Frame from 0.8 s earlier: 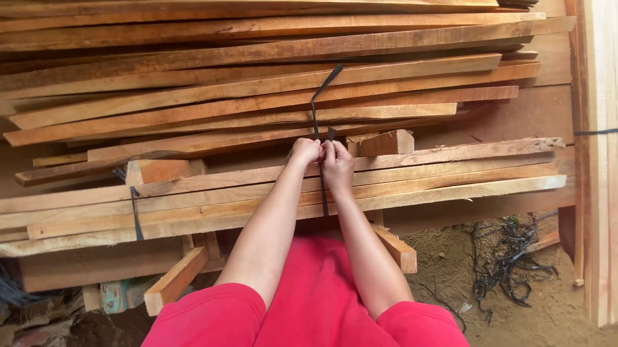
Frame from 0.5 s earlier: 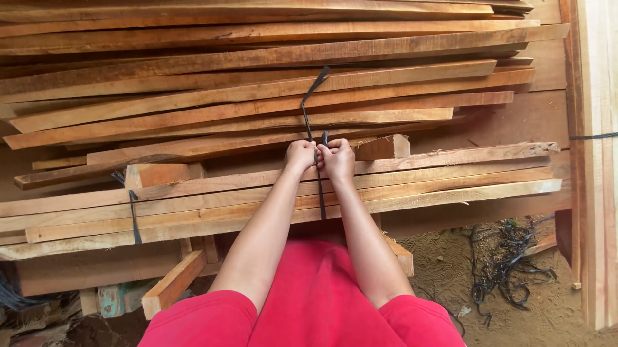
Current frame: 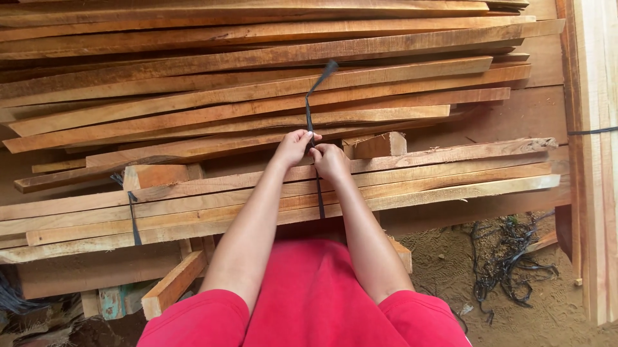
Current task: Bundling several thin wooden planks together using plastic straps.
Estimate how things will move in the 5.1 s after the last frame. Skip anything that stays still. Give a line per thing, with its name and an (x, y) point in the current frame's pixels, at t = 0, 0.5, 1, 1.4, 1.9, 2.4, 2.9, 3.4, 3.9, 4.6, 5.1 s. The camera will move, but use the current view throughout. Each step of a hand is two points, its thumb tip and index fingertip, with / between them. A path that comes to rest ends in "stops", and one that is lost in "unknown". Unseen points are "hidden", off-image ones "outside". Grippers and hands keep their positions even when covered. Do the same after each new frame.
black plastic strap: (313, 147) (316, 149) (320, 155) (321, 155) (319, 155) (320, 156) (320, 158) (319, 161) (318, 161) (311, 162) (313, 163)
left hand: (310, 134)/(317, 140) (309, 157)/(312, 155) (315, 156)/(317, 153) (316, 157)/(317, 156) (316, 159)/(317, 157) (315, 160)/(316, 158) (314, 161)/(315, 159) (313, 157)/(314, 155) (317, 157)/(318, 154) (306, 143)/(306, 143) (310, 139)/(309, 144)
right hand: (314, 151)/(313, 153) (316, 150)/(313, 154) (319, 151)/(318, 159) (317, 153)/(322, 150) (320, 158)/(315, 155) (323, 164)/(324, 168) (311, 168)/(320, 172) (323, 161)/(326, 158) (325, 159)/(328, 159) (313, 176)/(316, 178) (310, 177)/(319, 180)

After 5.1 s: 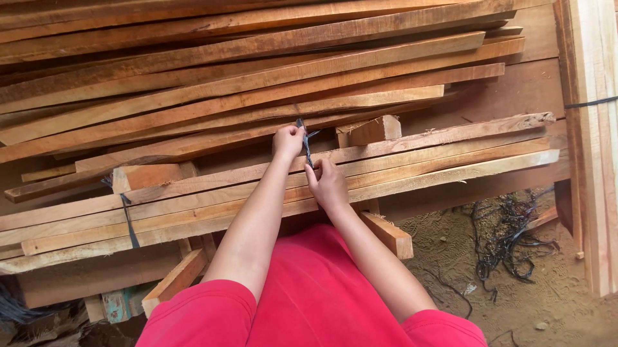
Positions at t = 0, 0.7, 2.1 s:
right hand: (306, 169)/(315, 171) (314, 158)/(309, 161) (311, 169)/(310, 177)

